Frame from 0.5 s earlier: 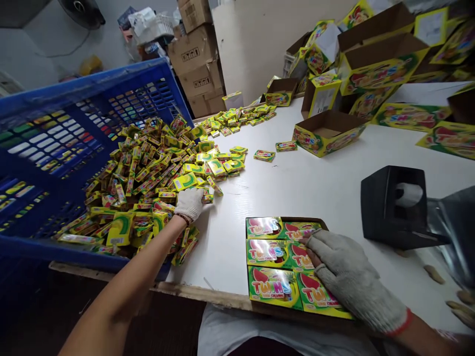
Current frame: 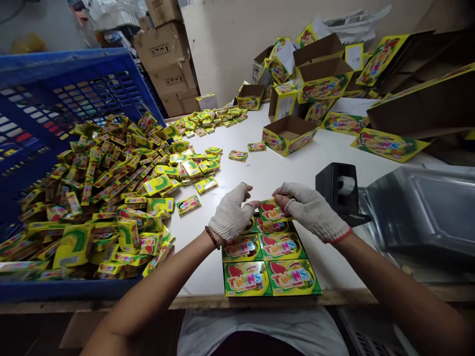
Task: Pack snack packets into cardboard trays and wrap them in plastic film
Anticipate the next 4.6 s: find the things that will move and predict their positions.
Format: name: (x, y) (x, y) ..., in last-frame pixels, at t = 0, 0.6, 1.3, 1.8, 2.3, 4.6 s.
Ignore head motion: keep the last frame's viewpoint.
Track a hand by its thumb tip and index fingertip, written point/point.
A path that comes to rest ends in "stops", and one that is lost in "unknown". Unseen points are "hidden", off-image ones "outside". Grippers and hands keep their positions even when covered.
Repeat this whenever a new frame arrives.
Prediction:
clear plastic cover: (430, 210) (430, 210) outside (464, 205) hidden (264, 259)
left hand: (256, 205)/(253, 193) (259, 229)/(257, 212) (273, 282)/(274, 244) (271, 282)/(275, 245) (272, 283)/(276, 245) (268, 236)/(267, 221)
right hand: (273, 198)/(271, 201) (268, 218)/(263, 216) (404, 204)/(403, 207) (411, 220)/(439, 227) unknown

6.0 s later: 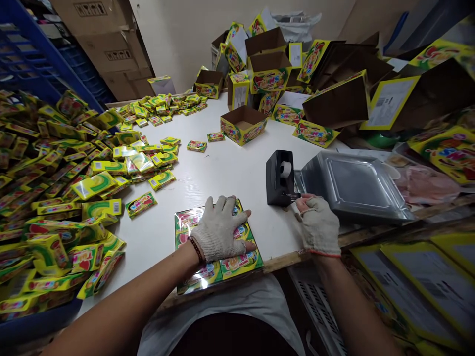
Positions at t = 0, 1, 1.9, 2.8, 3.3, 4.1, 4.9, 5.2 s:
cardboard tray filled with snack packets: (217, 245) (217, 245) (216, 222) (220, 208) (219, 208) (221, 208) (220, 198) (219, 200)
clear plastic cover: (217, 243) (217, 243) (216, 220) (220, 206) (219, 206) (221, 206) (220, 196) (219, 198)
left hand: (255, 246)/(249, 212) (244, 224)/(244, 205) (212, 260)/(221, 258) (218, 239)/(227, 241) (212, 244)/(220, 243) (226, 236)/(226, 236) (196, 223)/(195, 215) (198, 232)/(205, 231)
right hand: (296, 199)/(295, 203) (249, 229)/(259, 228) (261, 245)/(241, 235) (290, 198)/(290, 203) (257, 227)/(262, 238) (233, 232)/(236, 242) (225, 232)/(210, 219) (263, 214)/(255, 204)

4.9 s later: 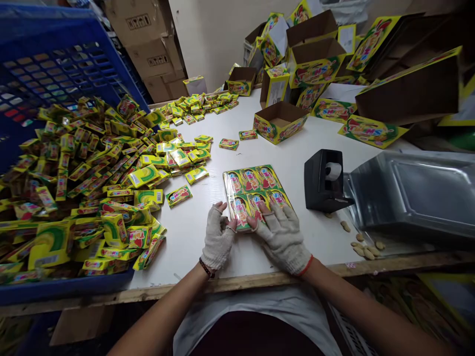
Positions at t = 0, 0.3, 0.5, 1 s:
left hand: (234, 219)/(232, 211) (236, 228)/(244, 228) (244, 226)/(250, 225) (253, 223)/(256, 224)
right hand: (260, 232)/(247, 216) (309, 218)/(298, 206) (351, 191)/(345, 194) (337, 209)/(335, 218)

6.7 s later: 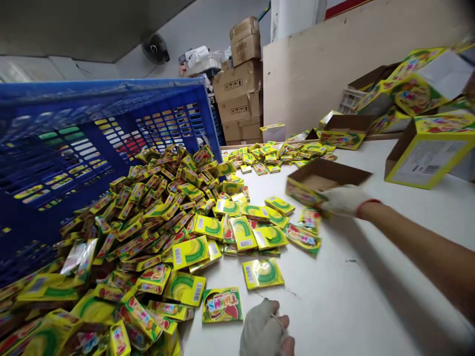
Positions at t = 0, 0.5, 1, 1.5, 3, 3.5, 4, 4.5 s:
open yellow cardboard tray: (327, 185) (275, 294) hidden hidden hidden hidden hidden hidden
left hand: (277, 344)/(280, 316) outside outside unknown
right hand: (313, 197)/(318, 201) outside/(257, 355) unknown

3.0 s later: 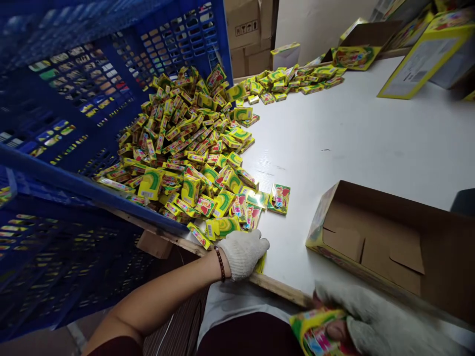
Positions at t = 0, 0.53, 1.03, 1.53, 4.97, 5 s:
stack of snack packets: (319, 332) (306, 343) (321, 274) (295, 275) (343, 287) (336, 291)
yellow-green snack packet: (258, 259) (276, 256) (287, 225) (290, 266) hidden hidden
left hand: (252, 258)/(259, 252) (259, 257)/(270, 246) (287, 244)/(278, 222) (299, 279)/(288, 269) (296, 275)/(307, 262) (293, 276)/(309, 265)
right hand: (330, 325)/(322, 325) outside/(283, 309) (337, 291)/(304, 267) (310, 281)/(291, 275) (347, 300)/(335, 277) (347, 300)/(335, 277)

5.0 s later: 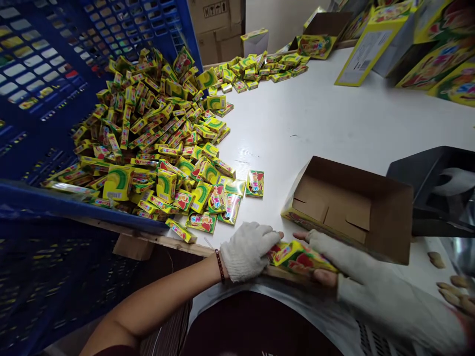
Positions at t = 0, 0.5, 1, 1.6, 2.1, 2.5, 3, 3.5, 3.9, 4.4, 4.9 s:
open yellow cardboard tray: (350, 209) (350, 209) (350, 209) (350, 209) (350, 209) (350, 209) (350, 209) (350, 209) (350, 209) (350, 209) (354, 232)
stack of snack packets: (301, 258) (266, 244) (264, 249) (277, 231) (278, 243) (253, 231) (258, 238) (258, 238) (258, 237) (346, 221) (320, 245)
yellow-green snack packet: (230, 209) (230, 209) (230, 209) (230, 208) (241, 204) (249, 214) hidden hidden hidden hidden hidden
left hand: (268, 253)/(281, 241) (244, 234)/(251, 234) (226, 204)/(214, 194) (229, 219)/(225, 218) (251, 204)/(241, 193) (235, 205)/(241, 201) (242, 215)/(242, 202) (255, 223)/(249, 205) (254, 219)/(255, 213) (255, 188)/(267, 191) (292, 244)/(282, 221)
right hand: (309, 264)/(300, 247) (282, 254)/(264, 240) (273, 258)/(261, 241) (274, 243)/(274, 217) (273, 243)/(264, 223) (269, 245)/(255, 223) (256, 252)/(261, 212) (258, 253)/(270, 214) (272, 253)/(268, 227) (342, 231)/(343, 190) (310, 238)/(296, 239)

